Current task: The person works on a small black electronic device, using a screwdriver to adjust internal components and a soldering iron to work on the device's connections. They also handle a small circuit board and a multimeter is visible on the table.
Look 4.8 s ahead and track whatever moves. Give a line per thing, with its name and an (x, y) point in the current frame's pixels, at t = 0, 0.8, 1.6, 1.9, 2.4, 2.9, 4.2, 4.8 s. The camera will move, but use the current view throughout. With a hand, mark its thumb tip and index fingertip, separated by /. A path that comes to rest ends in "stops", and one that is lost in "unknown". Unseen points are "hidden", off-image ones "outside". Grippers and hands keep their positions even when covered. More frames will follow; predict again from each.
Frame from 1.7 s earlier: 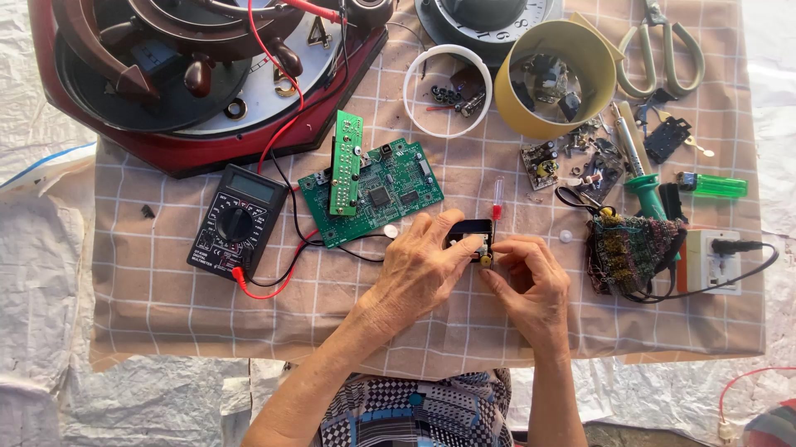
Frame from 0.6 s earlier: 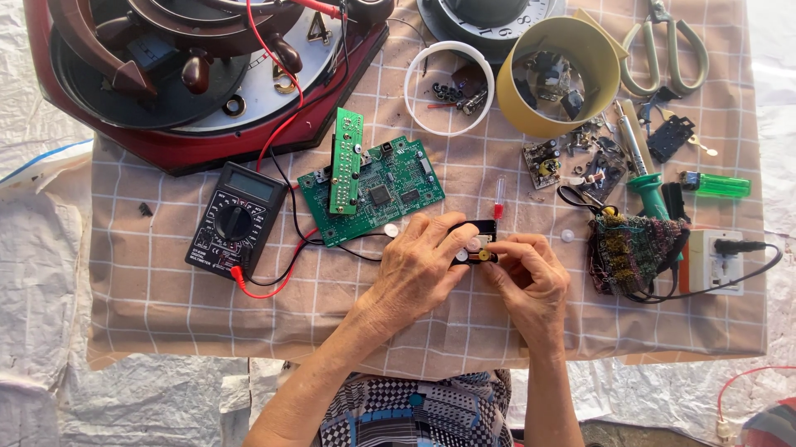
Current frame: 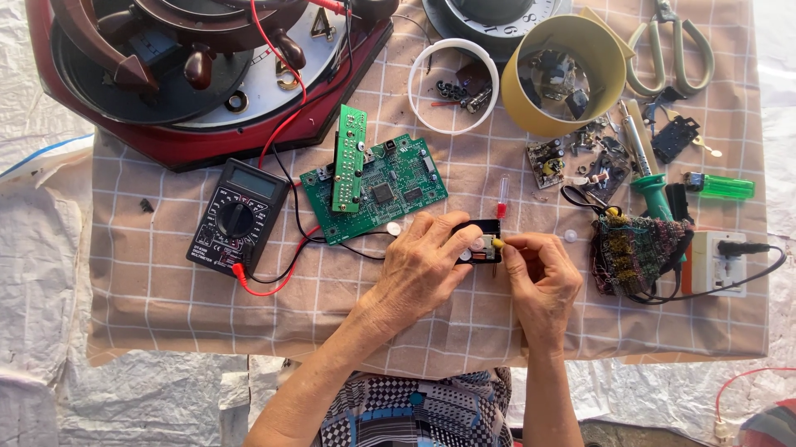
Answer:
small yellow gear: (498, 243) (494, 262) (507, 255) (507, 255) hidden hidden (498, 253) (505, 249)
left hand: (465, 265)/(480, 231) (468, 268)/(484, 227) (470, 258)/(508, 231) (469, 254)/(504, 233) (468, 254)/(503, 234) (467, 251)/(502, 231) (463, 258)/(504, 225) (462, 259)/(496, 229)
right hand: (503, 242)/(504, 239) (489, 268)/(496, 256) (510, 256)/(510, 250) (509, 257)/(509, 251) (505, 257)/(509, 250) (499, 255)/(505, 250) (499, 255)/(505, 250) (503, 250)/(510, 248)

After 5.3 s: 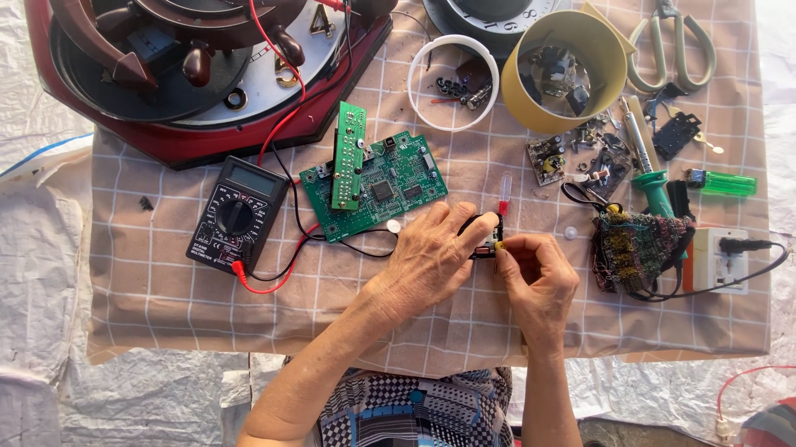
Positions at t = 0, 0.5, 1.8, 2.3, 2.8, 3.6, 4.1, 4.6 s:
multicolored mesh scouring pad: (639, 247) (639, 247) (639, 247) (639, 247) (635, 222) stops
left hand: (462, 255)/(495, 219) (462, 260)/(493, 210) (461, 258)/(491, 217) (467, 271)/(493, 208) (470, 271)/(491, 204) (472, 265)/(486, 200) stops
right hand: (496, 246)/(505, 245) (499, 249)/(503, 241) (638, 241)/(639, 235) (684, 213)/(698, 213) (492, 248)/(494, 241) (501, 229)/(499, 224) (497, 232)/(500, 228) (499, 224)/(500, 231)

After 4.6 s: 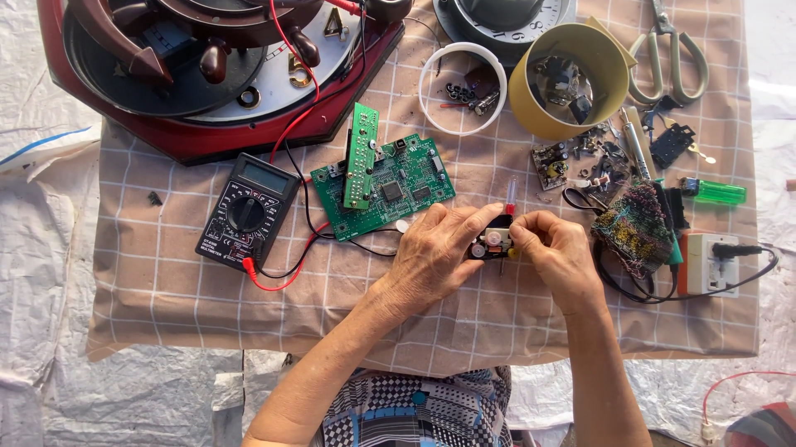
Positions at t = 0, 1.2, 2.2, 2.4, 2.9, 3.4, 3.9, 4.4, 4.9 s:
left hand: (478, 263)/(502, 202) (475, 260)/(501, 204) (475, 257)/(497, 215) (475, 258)/(497, 217) (493, 248)/(512, 216) (489, 244)/(496, 218) (484, 248)/(490, 219) stops
right hand: (506, 226)/(507, 233) (513, 224)/(511, 232) (514, 222)/(512, 230) (516, 220)/(513, 228) (520, 216)/(518, 225) (527, 241)/(539, 232) (513, 251)/(517, 243) stops

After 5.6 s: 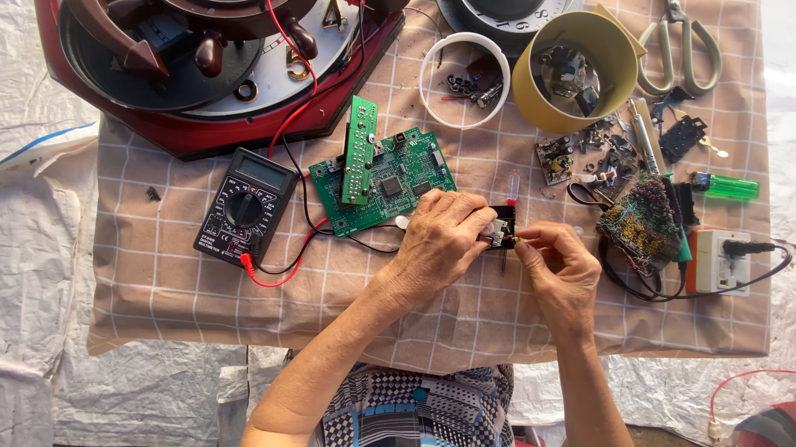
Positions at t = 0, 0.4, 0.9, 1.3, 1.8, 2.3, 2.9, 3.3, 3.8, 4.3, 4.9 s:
right hand: (515, 240)/(518, 233) (508, 243)/(512, 237) (510, 245)/(511, 236) (512, 243)/(515, 236) (508, 247)/(506, 246) (514, 251)/(507, 244) stops

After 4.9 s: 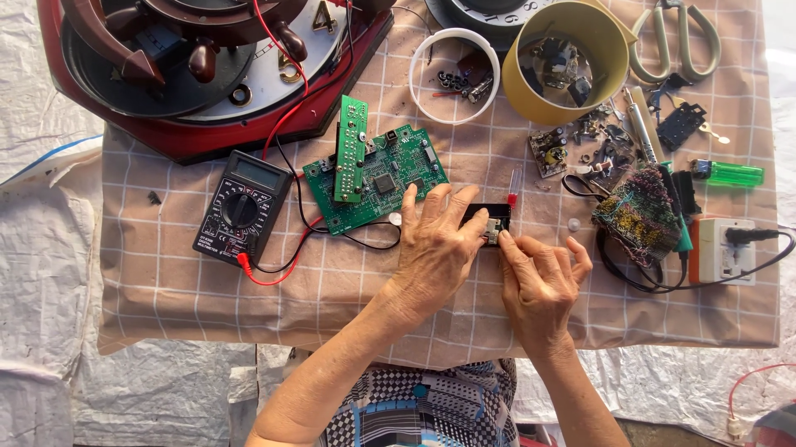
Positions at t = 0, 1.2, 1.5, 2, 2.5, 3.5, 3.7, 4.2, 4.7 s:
left hand: (476, 244)/(482, 215) (474, 248)/(478, 225) (477, 251)/(485, 216) (467, 257)/(474, 204) (475, 242)/(481, 228) (486, 234)/(479, 231) (487, 231)/(478, 232) (489, 232)/(478, 228) (496, 229)/(488, 206)
right hand: (504, 247)/(500, 236) (492, 245)/(498, 244) (497, 246)/(509, 222) (486, 254)/(499, 199) (495, 256)/(492, 229) (495, 256)/(503, 231) (496, 255)/(501, 244) (499, 253)/(501, 243) (502, 259)/(507, 247)

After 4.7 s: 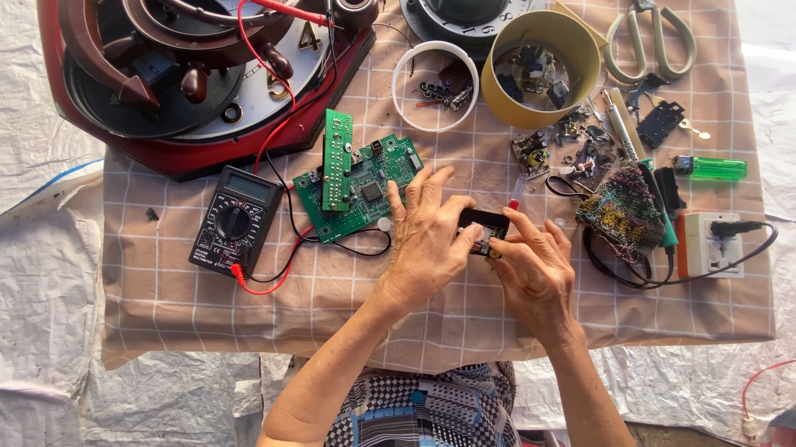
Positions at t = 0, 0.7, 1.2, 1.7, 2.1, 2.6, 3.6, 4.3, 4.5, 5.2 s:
small black clock movement: (484, 231) (478, 239) (472, 234) (471, 235) (467, 235) (442, 230) (446, 224) (451, 222) (450, 223) (445, 218)
small yellow gear: (494, 253) (494, 259) (491, 249) (489, 251) (486, 250) (463, 242) (467, 236) (470, 235) (469, 237) (466, 229)
screwdriver with clear and red handle: (514, 204) (514, 204) (514, 204) (514, 204) (514, 204) (514, 204) (588, 229) (515, 240) (508, 245) (506, 183)
left hand: (480, 228)/(471, 206) (479, 230)/(472, 214) (475, 225)/(471, 206) (474, 232)/(475, 208) (466, 229)/(468, 205) (438, 229)/(436, 203) (447, 222)/(447, 196) (452, 221)/(452, 197) (452, 223)/(453, 199) (444, 212)/(445, 190)
right hand: (487, 257)/(490, 245) (483, 263)/(488, 249) (483, 260)/(494, 239) (473, 258)/(486, 241) (506, 243)/(505, 240) (498, 235)/(527, 214) (575, 217)/(584, 216) (500, 235)/(516, 238) (493, 238)/(508, 243) (508, 210)/(529, 183)

